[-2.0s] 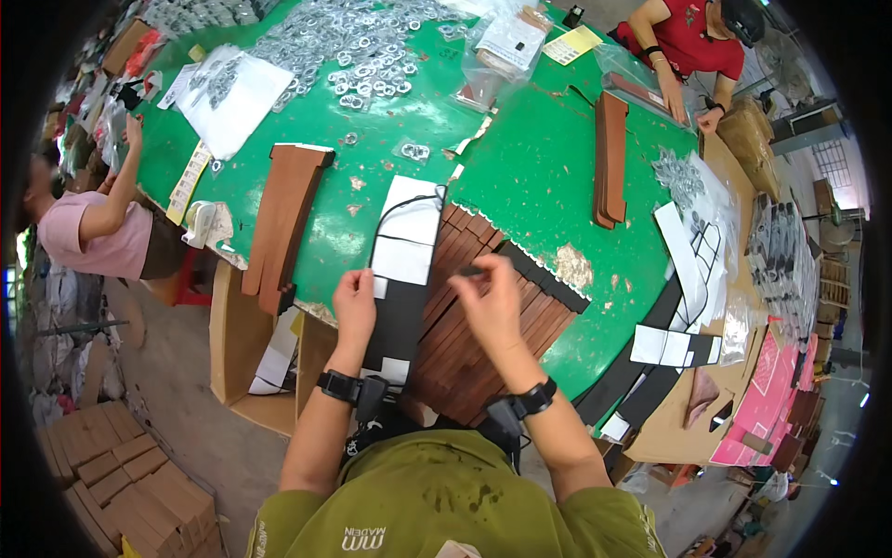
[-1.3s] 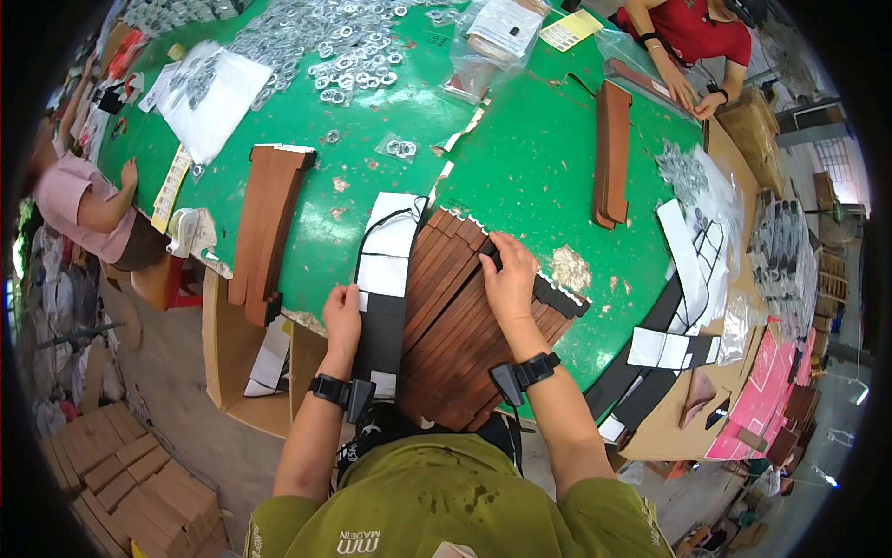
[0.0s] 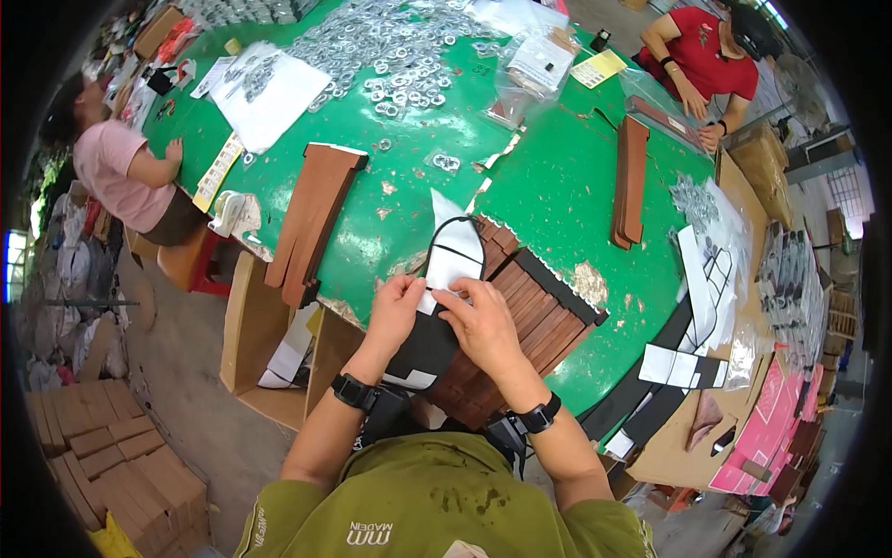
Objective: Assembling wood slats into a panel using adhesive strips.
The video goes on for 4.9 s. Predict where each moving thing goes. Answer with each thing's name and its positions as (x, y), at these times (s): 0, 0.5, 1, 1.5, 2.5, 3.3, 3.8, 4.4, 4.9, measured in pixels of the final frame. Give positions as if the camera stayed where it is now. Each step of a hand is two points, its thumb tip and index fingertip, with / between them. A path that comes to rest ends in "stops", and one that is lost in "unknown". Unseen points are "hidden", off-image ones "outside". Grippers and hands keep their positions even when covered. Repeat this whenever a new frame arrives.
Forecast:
black and white adhesive pad sheet: (438, 299) (416, 296) (415, 302) (415, 303) (418, 296) (430, 297) (414, 293) (415, 305) (415, 305)
small black adhesive pad: (440, 307) (519, 254) (511, 254) (509, 255) hidden hidden hidden hidden hidden
small black adhesive pad: hidden hidden hidden hidden hidden (439, 308) (433, 303) (509, 252) (508, 250)
left hand: (422, 280)/(423, 289) (389, 281)/(386, 287) (389, 289)/(389, 299) (388, 289)/(389, 299) (387, 278)/(391, 285) (399, 277)/(408, 285) (380, 284)/(390, 291) (384, 293)/(391, 300) (386, 293)/(392, 298)
right hand: (446, 317)/(440, 294) (507, 260)/(524, 249) (503, 263)/(512, 240) (503, 262)/(510, 239) (506, 260)/(516, 229) (445, 315)/(436, 295) (441, 310)/(448, 300) (499, 259)/(508, 237) (498, 255)/(508, 235)

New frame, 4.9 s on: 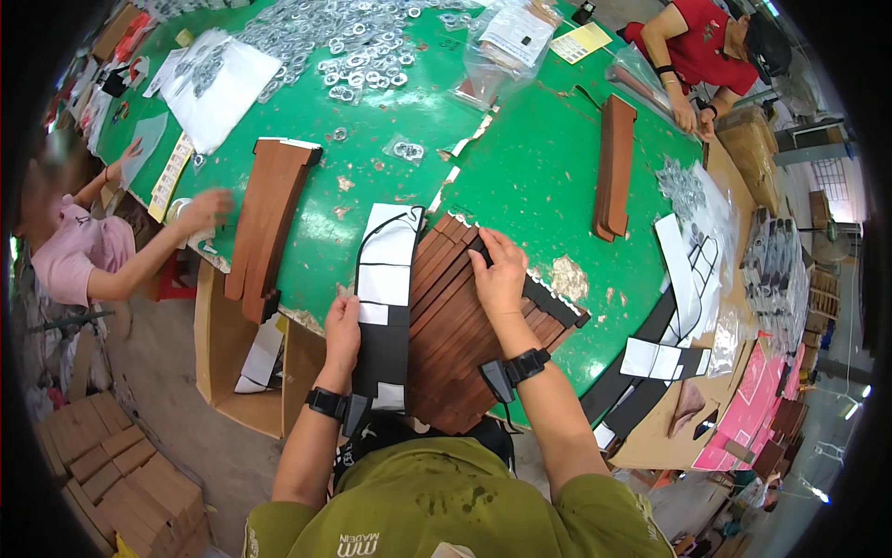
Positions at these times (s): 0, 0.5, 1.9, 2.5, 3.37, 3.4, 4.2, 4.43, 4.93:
black and white adhesive pad sheet: (383, 307) (382, 306) (393, 315) (384, 307) (383, 307) (383, 307) (397, 311) stops
left hand: (352, 296)/(359, 300) (349, 296)/(356, 303) (357, 293)/(374, 291) (351, 296)/(359, 305) (349, 295)/(357, 307) (350, 295)/(358, 307) (365, 295)/(371, 302) (372, 303)/(375, 303) (383, 317)/(387, 315)
right hand: (470, 252)/(481, 230) (470, 252)/(480, 231) (408, 332)/(409, 316) (474, 241)/(484, 221) (466, 245)/(474, 223) (466, 245)/(474, 223) (482, 246)/(486, 220) (481, 243)/(485, 217) (483, 240)/(482, 213)

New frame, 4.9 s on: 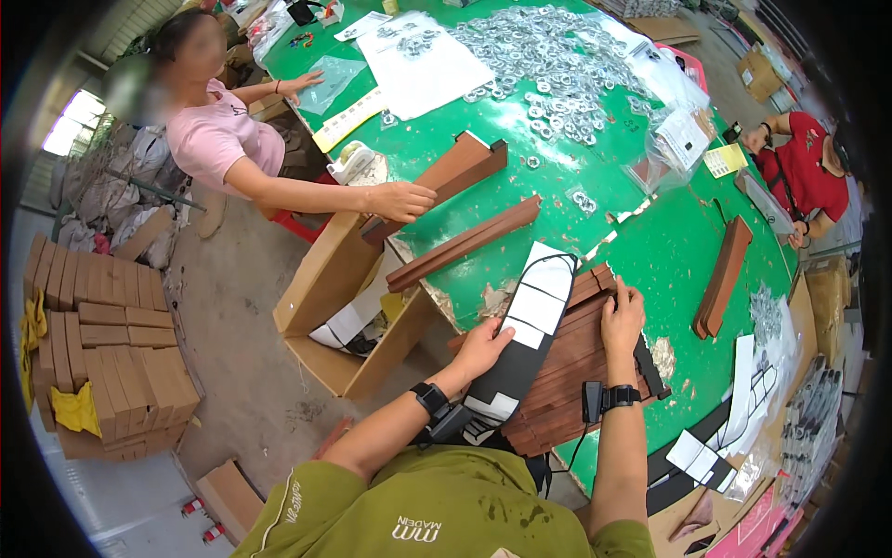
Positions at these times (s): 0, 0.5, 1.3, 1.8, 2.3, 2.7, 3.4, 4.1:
left hand: (512, 329)/(512, 330) (515, 335)/(514, 339) (524, 323)/(528, 320) (526, 325)/(536, 328) (517, 316)/(527, 325) (515, 311)/(523, 320) (503, 311)/(506, 319) (503, 310)/(506, 318)
right hand: (611, 301)/(618, 278) (610, 301)/(622, 277) (542, 357)/(554, 334) (539, 358)/(552, 332) (539, 356)/(552, 337) (549, 349)/(560, 342) (596, 295)/(613, 275) (594, 298)/(611, 277)

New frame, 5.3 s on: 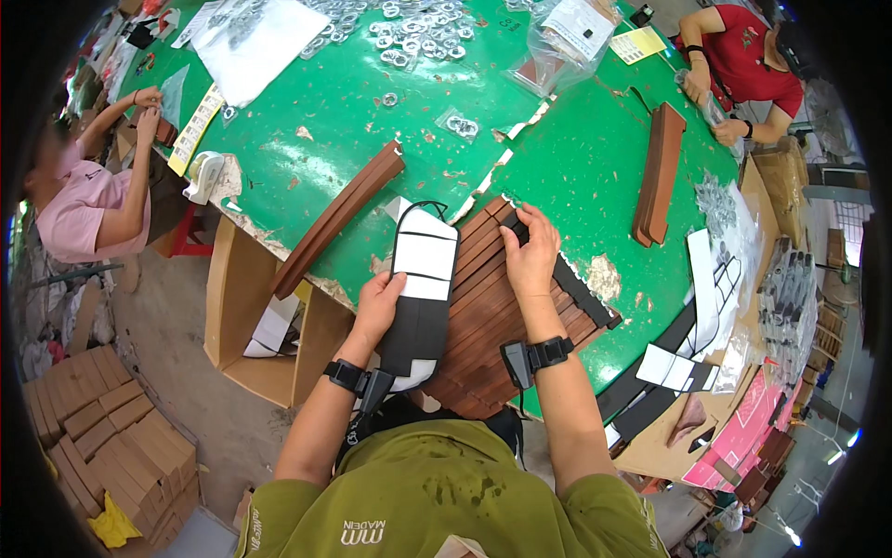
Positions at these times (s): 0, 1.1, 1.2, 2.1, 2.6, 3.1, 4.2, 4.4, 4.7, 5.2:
black and white adhesive pad sheet: (421, 293) (424, 291) (427, 290) (488, 330) (490, 349) (463, 338) (456, 327) (432, 334) (428, 342) (430, 346)
narrow bundle of brown wood slats: (336, 215) (336, 215) (336, 215) (336, 215) (351, 210) (289, 278) (261, 363) stops
left hand: (401, 272)/(411, 281) (402, 272)/(411, 278) (406, 271)/(414, 278) (351, 243)/(309, 210) (342, 254)/(326, 245) (298, 331)/(268, 314) (273, 371)/(279, 368) (275, 376)/(283, 371) (280, 374)/(283, 372) (282, 381)/(276, 384)
right hand: (503, 230)/(519, 213) (501, 233)/(509, 208) (508, 229)/(516, 203) (530, 353)/(532, 358) (538, 376)/(538, 380) (519, 356)/(521, 361) (521, 342)/(523, 348) (494, 350)/(499, 355) (481, 363)/(487, 364) (482, 370)/(485, 371)

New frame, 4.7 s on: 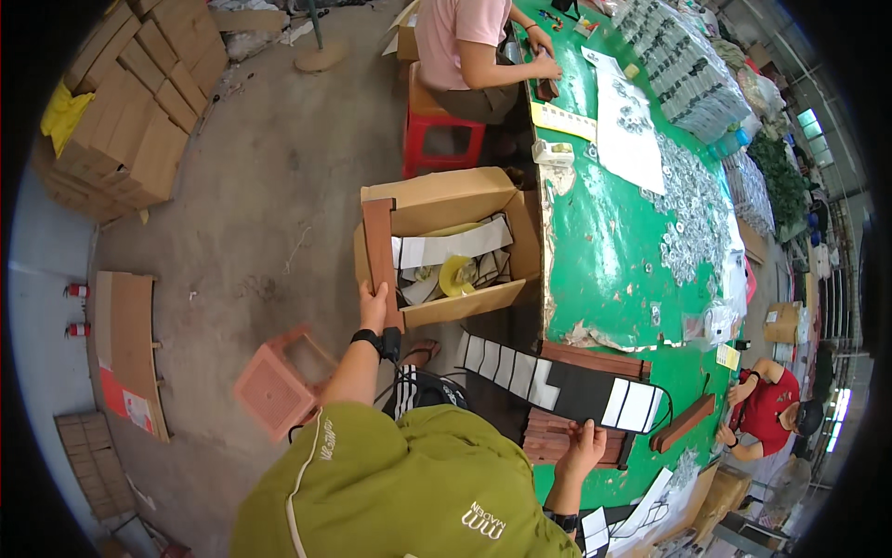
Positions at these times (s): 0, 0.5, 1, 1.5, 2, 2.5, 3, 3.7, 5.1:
black and white adhesive pad sheet: (560, 386) (557, 390) (585, 378) (605, 409) (615, 402) (637, 341) (638, 329) (652, 318) (652, 318)
narrow bundle of brown wood slats: (381, 261) (372, 260) (367, 253) (367, 226) stops
left hand: (384, 282)/(375, 281) (373, 285)/(355, 279) (398, 267)/(387, 249) (590, 397)/(590, 375) (591, 380)/(588, 371) (603, 340)/(597, 348) (618, 326)/(611, 323) (601, 377)/(623, 350) (602, 365)/(611, 352)
right hand: (591, 421)/(588, 425) (585, 426)/(582, 428) (574, 404)/(580, 401) (582, 423)/(615, 404) (585, 416)/(597, 411) (600, 369)/(617, 360) (617, 365)/(620, 360) (624, 368)/(641, 368) (620, 368)/(635, 369)

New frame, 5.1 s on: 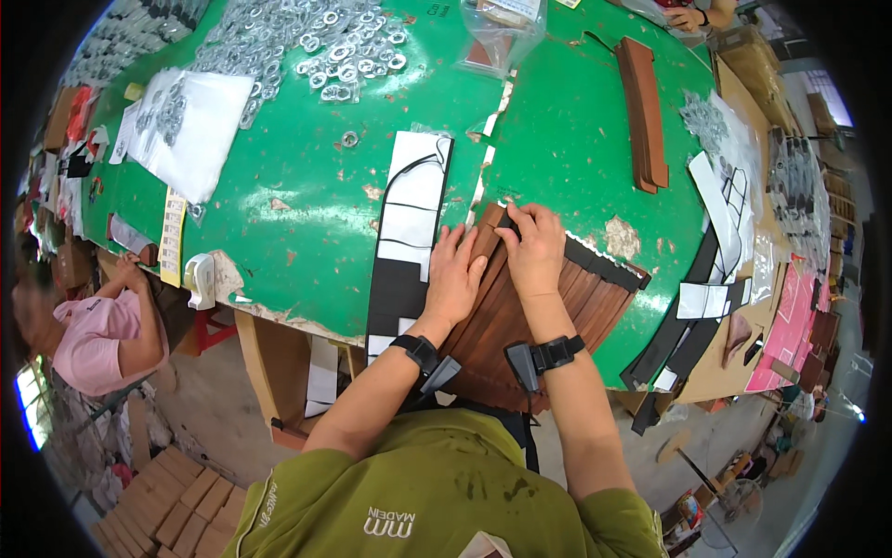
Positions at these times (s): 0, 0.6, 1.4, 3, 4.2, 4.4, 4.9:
small black adhesive pad: hidden (419, 260) (482, 235) (484, 210) hidden hidden hidden
left hand: (483, 259)/(473, 228) (384, 244)/(384, 241) (393, 242)/(357, 206) (456, 271)/(454, 243) (481, 282)/(457, 236) stops
right hand: (500, 230)/(512, 207) (421, 271)/(421, 248) (470, 243)/(486, 225) (484, 223)/(493, 195) (524, 242)/(538, 217) stops

